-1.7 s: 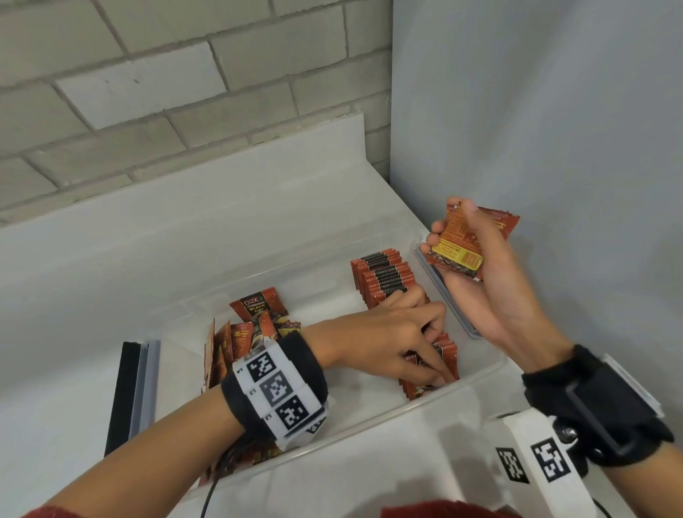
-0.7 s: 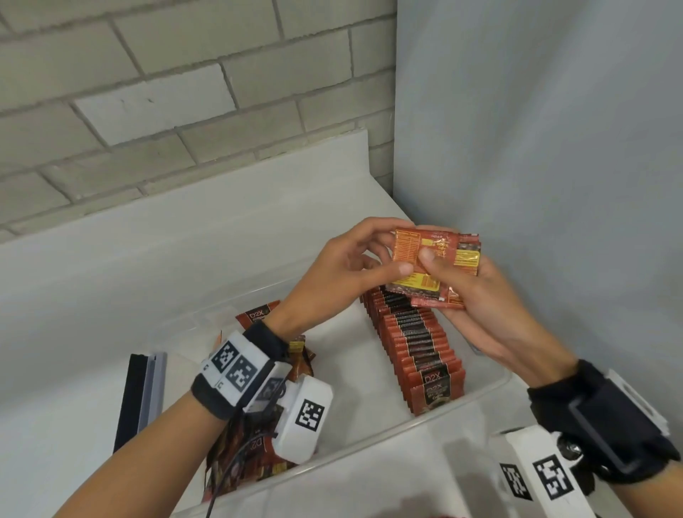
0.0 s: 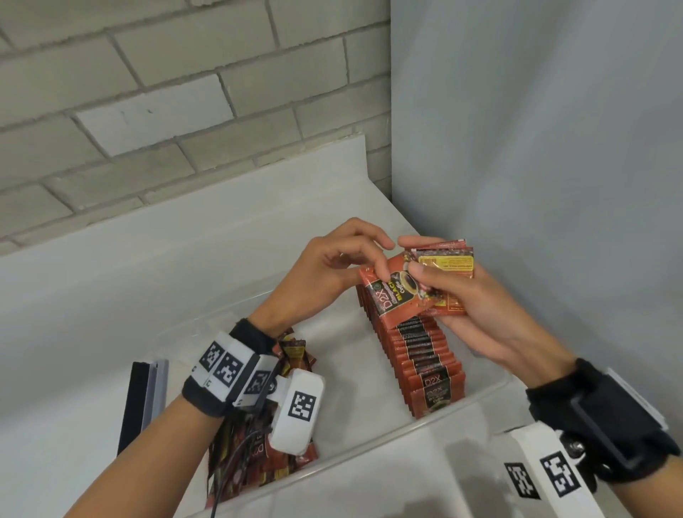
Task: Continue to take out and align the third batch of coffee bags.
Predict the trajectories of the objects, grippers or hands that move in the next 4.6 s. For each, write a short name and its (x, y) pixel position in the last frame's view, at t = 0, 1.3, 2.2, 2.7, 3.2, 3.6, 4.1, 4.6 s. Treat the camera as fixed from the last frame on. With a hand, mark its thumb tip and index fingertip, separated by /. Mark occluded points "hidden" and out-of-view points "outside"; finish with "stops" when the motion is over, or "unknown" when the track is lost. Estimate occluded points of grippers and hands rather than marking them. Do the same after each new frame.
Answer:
small stack of red coffee sachets: (446, 276) (466, 263) (462, 265) (446, 262) (462, 260) (462, 257) (453, 266) (467, 260)
red coffee sachet: (397, 290) (441, 393) stops
red coffee sachet: hidden (470, 263) (467, 262) (448, 260) (425, 262) (423, 265) (406, 260) (409, 300)
left hand: (386, 266)/(394, 270) (431, 405)/(438, 402) (450, 378)/(445, 381) (427, 335)/(412, 327) (390, 241)/(407, 271) (400, 275)/(424, 277) (385, 258)/(386, 247) (396, 282)/(405, 274)
right hand: (411, 268)/(398, 242) (465, 228)/(439, 217) (459, 228)/(435, 218) (443, 244)/(424, 233) (432, 252)/(418, 235) (434, 251)/(422, 228) (419, 257)/(405, 245) (469, 225)/(441, 225)

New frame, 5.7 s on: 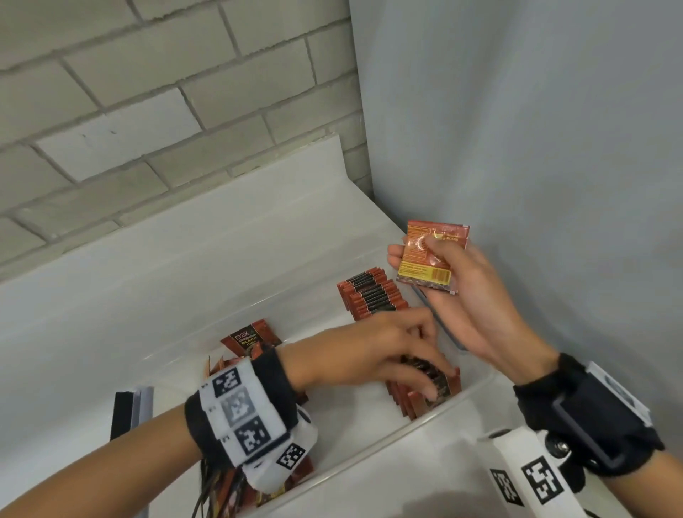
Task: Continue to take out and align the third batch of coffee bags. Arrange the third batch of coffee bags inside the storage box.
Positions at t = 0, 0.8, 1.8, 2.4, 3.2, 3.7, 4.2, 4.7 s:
small stack of red coffee sachets: (432, 255) (380, 243) (424, 397) hidden hidden hidden hidden hidden
thick bunch of red coffee sachets: hidden hidden hidden hidden hidden hidden (247, 374) (241, 353)
left hand: (431, 387)/(453, 366) (349, 256)/(357, 249) (373, 401)/(415, 381) (371, 406)/(415, 397) (353, 396)/(384, 376) (199, 387)/(241, 374) (218, 432)/(243, 415) (218, 358)/(231, 350)
right hand: (427, 236)/(411, 226) (386, 284)/(379, 238) (412, 385)/(418, 382) (397, 378)/(374, 360) unknown

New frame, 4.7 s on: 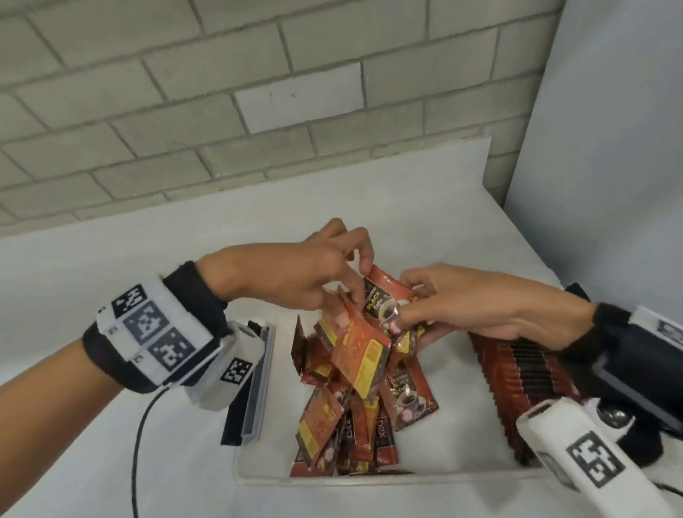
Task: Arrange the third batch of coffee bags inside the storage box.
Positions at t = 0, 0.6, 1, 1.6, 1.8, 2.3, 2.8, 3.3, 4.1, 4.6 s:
thick bunch of red coffee sachets: (370, 326) (439, 261) (425, 237) (412, 231) (415, 230) (411, 224) (408, 224) (404, 221) (408, 228) (413, 227)
left hand: (353, 323)/(363, 320) (444, 233)/(440, 186) (421, 208)/(456, 223) (402, 218)/(428, 213) (414, 231)/(424, 217) (400, 227)/(406, 206) (388, 214)/(401, 205) (398, 226)/(398, 204) (381, 205)/(397, 208) (398, 213)/(403, 208)
right hand: (394, 328)/(381, 311) (441, 273)/(419, 231) (417, 234)/(425, 210) (424, 216)/(426, 200) (435, 208)/(431, 199) (446, 204)/(446, 198) (438, 210)/(435, 201) (437, 211)/(438, 201) (428, 223)/(430, 208) (436, 213)/(426, 205)

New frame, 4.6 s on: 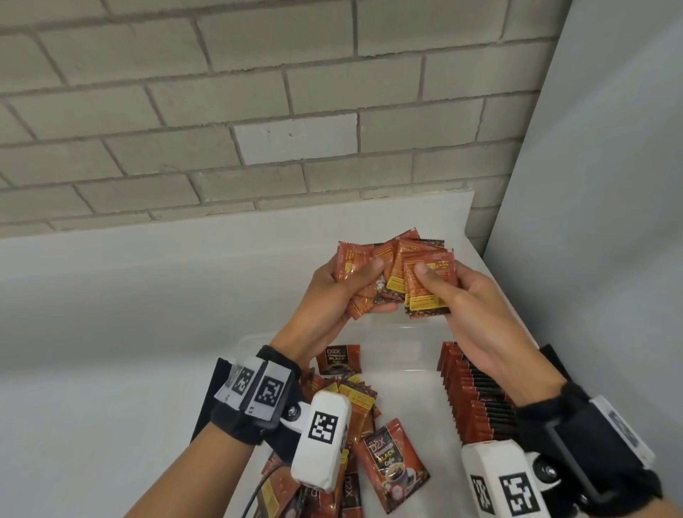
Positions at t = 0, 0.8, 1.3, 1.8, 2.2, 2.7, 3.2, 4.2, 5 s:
thick bunch of red coffee sachets: (395, 276) (406, 272) (387, 290) (393, 308) (389, 309) (384, 312) (388, 290) (344, 269) (356, 283)
red coffee sachet: hidden hidden hidden hidden hidden hidden hidden (389, 273) (420, 362)
left hand: (381, 262)/(387, 255) (397, 264)/(403, 269) (409, 296)/(418, 285) (423, 302)/(432, 300) (385, 245)/(431, 300) (371, 239)/(433, 313) (401, 297)/(414, 285) (376, 270)/(385, 249) (379, 278)/(374, 257)
right hand: (418, 265)/(409, 255) (424, 260)/(414, 251) (398, 267)/(391, 246) (367, 359)/(361, 266) (364, 347)/(362, 254) (362, 356)/(368, 262) (391, 289)/(405, 227) (431, 253)/(414, 247) (428, 345)/(424, 344)

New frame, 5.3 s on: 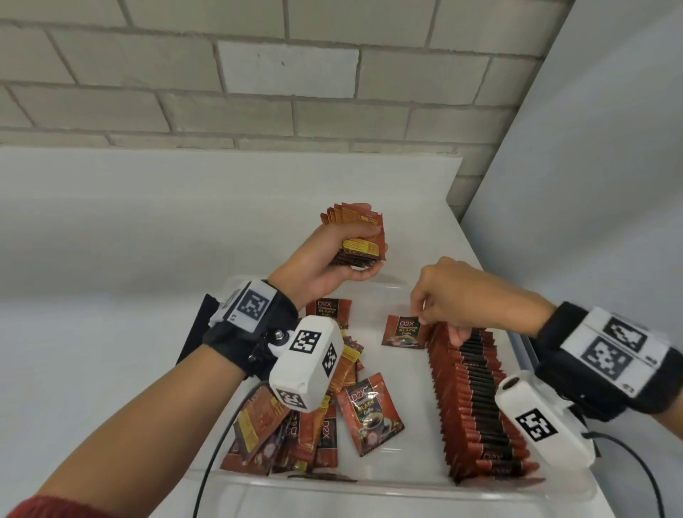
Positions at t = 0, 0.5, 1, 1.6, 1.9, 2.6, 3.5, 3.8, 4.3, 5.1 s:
thick bunch of red coffee sachets: (355, 235) (354, 234) (354, 234) (355, 234) (354, 234) (354, 232) (367, 243) (369, 246) (349, 219) (349, 220)
red coffee sachet: hidden hidden hidden hidden hidden hidden (418, 214) (410, 260) (405, 227) (407, 333)
red coffee sachet with cup picture: (369, 413) (369, 413) (368, 420) (324, 423) (321, 426) (296, 435) (327, 430) stops
loose pile of red coffee sachets: (293, 419) (293, 419) (293, 419) (282, 417) (277, 421) (264, 430) stops
left hand: (379, 232)/(377, 209) (378, 233)/(378, 217) (378, 233)/(377, 221) (377, 233)/(376, 225) (377, 234)/(376, 226) (377, 232)/(374, 220) (376, 195)/(405, 220) (395, 240)/(408, 225) (384, 222)/(382, 187) (364, 199)/(364, 190)
right hand: (418, 314)/(414, 315) (418, 300)/(417, 306) (375, 410)/(398, 407) (347, 397)/(369, 406) (317, 377)/(303, 361) (327, 443)/(305, 427) (431, 233)/(426, 221) (426, 250)/(416, 242) (411, 251)/(400, 251) (407, 334)/(403, 331)

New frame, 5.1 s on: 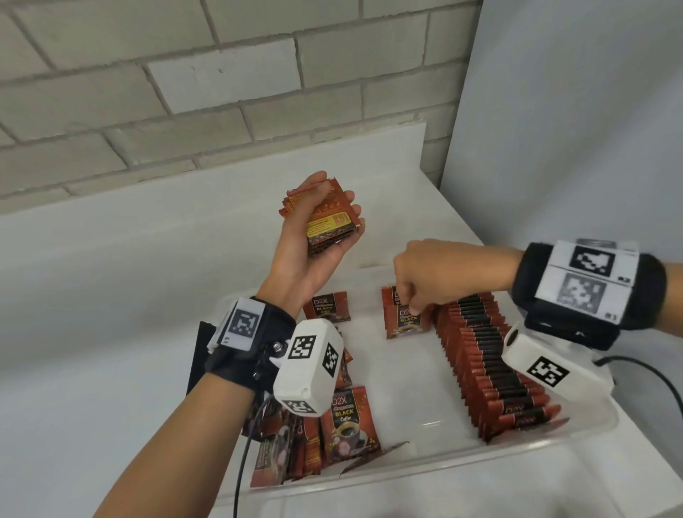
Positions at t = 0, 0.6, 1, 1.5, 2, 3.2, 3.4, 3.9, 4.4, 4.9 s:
thick bunch of red coffee sachets: (322, 215) (325, 216) (331, 216) (342, 219) (349, 229) (325, 211) (321, 212) (332, 216) (336, 216) (338, 218)
red coffee sachet: hidden hidden hidden (358, 217) (381, 182) (377, 203) (381, 206) (406, 303) stops
left hand: (332, 190)/(330, 181) (332, 187)/(336, 182) (341, 205)/(343, 180) (366, 214)/(359, 181) (342, 185)/(373, 197) (355, 206)/(351, 173) (351, 194)/(355, 187) (341, 195)/(339, 181) (344, 202)/(344, 182) (349, 207)/(349, 180)
right hand: (407, 312)/(403, 310) (414, 288)/(421, 289) (414, 285)/(408, 283) (388, 233)/(391, 232) (404, 204)/(402, 194) (384, 226)/(389, 224) (404, 215)/(403, 210) (405, 290)/(403, 289) (408, 295)/(406, 296) (411, 292)/(409, 291)

